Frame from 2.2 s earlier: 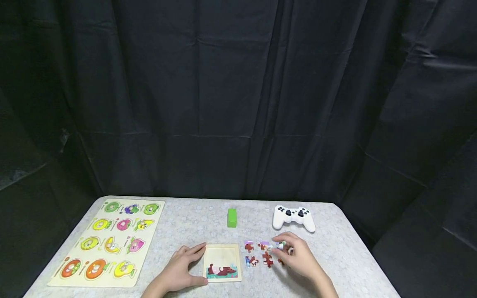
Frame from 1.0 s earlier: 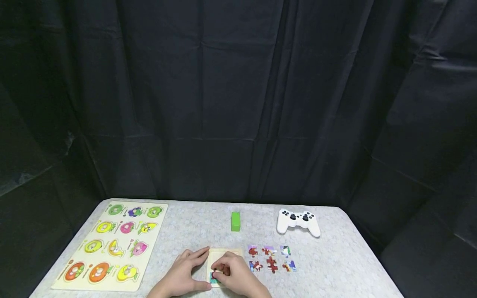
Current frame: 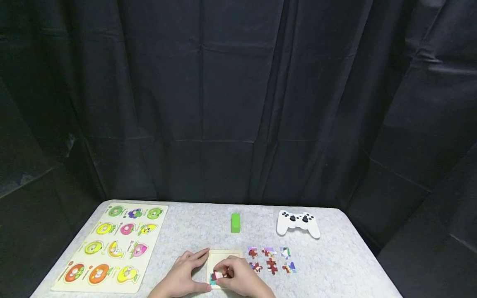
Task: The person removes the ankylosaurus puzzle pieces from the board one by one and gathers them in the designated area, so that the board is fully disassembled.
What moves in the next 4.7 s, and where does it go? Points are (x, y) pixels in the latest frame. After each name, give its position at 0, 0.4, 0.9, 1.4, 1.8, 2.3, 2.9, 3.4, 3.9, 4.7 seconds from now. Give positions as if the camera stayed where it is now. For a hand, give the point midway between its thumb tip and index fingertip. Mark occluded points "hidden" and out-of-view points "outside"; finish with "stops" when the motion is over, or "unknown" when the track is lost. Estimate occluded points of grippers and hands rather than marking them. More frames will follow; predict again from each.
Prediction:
jigsaw piece with red tail and teal corner: (214, 278) (215, 278) (215, 278) (215, 278) (214, 278) (214, 279) (214, 276) (226, 265) (254, 280) (255, 287)
right hand: (224, 270) (225, 271) (226, 270) (227, 270) (225, 272) (225, 271) (225, 267) (237, 258) (264, 275) (265, 283)

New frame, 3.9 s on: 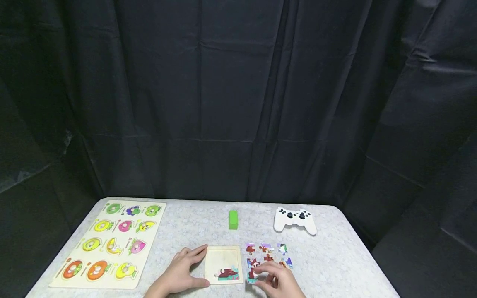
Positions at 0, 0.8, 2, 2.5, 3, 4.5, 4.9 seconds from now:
right hand: (261, 270) (263, 279) (262, 279) (260, 276) (243, 256) (229, 268) (230, 269)

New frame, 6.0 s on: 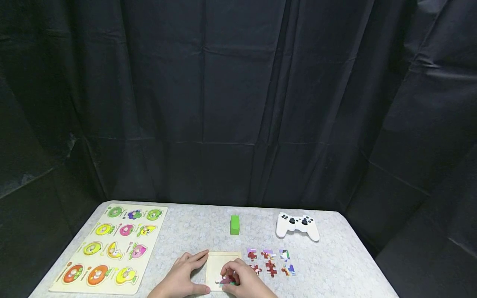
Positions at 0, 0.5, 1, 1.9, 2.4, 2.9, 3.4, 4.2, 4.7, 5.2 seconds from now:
jigsaw piece with red dinosaur legs and teal edge: (224, 280) (224, 281) (224, 281) (224, 280) (223, 281) (223, 280) (226, 272) (272, 279) (274, 291) (274, 291)
right hand: (231, 276) (233, 274) (232, 276) (234, 276) (232, 275) (233, 273) (236, 265) (279, 273) (282, 282) (282, 282)

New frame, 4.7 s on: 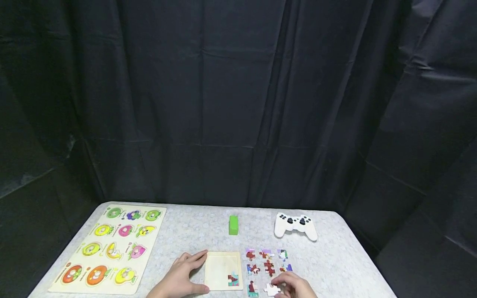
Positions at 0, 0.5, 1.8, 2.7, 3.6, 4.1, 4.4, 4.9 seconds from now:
jigsaw piece with red patch and teal grass corner: (233, 280) (233, 280) (233, 280) (233, 280) (233, 280) (232, 280) (232, 280) (234, 268)
right hand: (280, 281) (280, 282) (278, 270) (243, 269) (243, 276) (243, 275) (243, 275) (246, 262)

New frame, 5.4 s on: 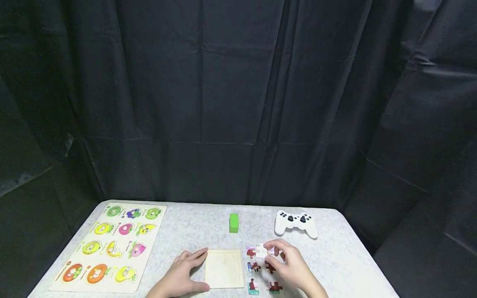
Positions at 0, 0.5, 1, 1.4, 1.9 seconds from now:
jigsaw piece with red patch and teal grass corner: (261, 252) (287, 281) (290, 284) stops
right hand: (271, 248) (295, 274) unknown

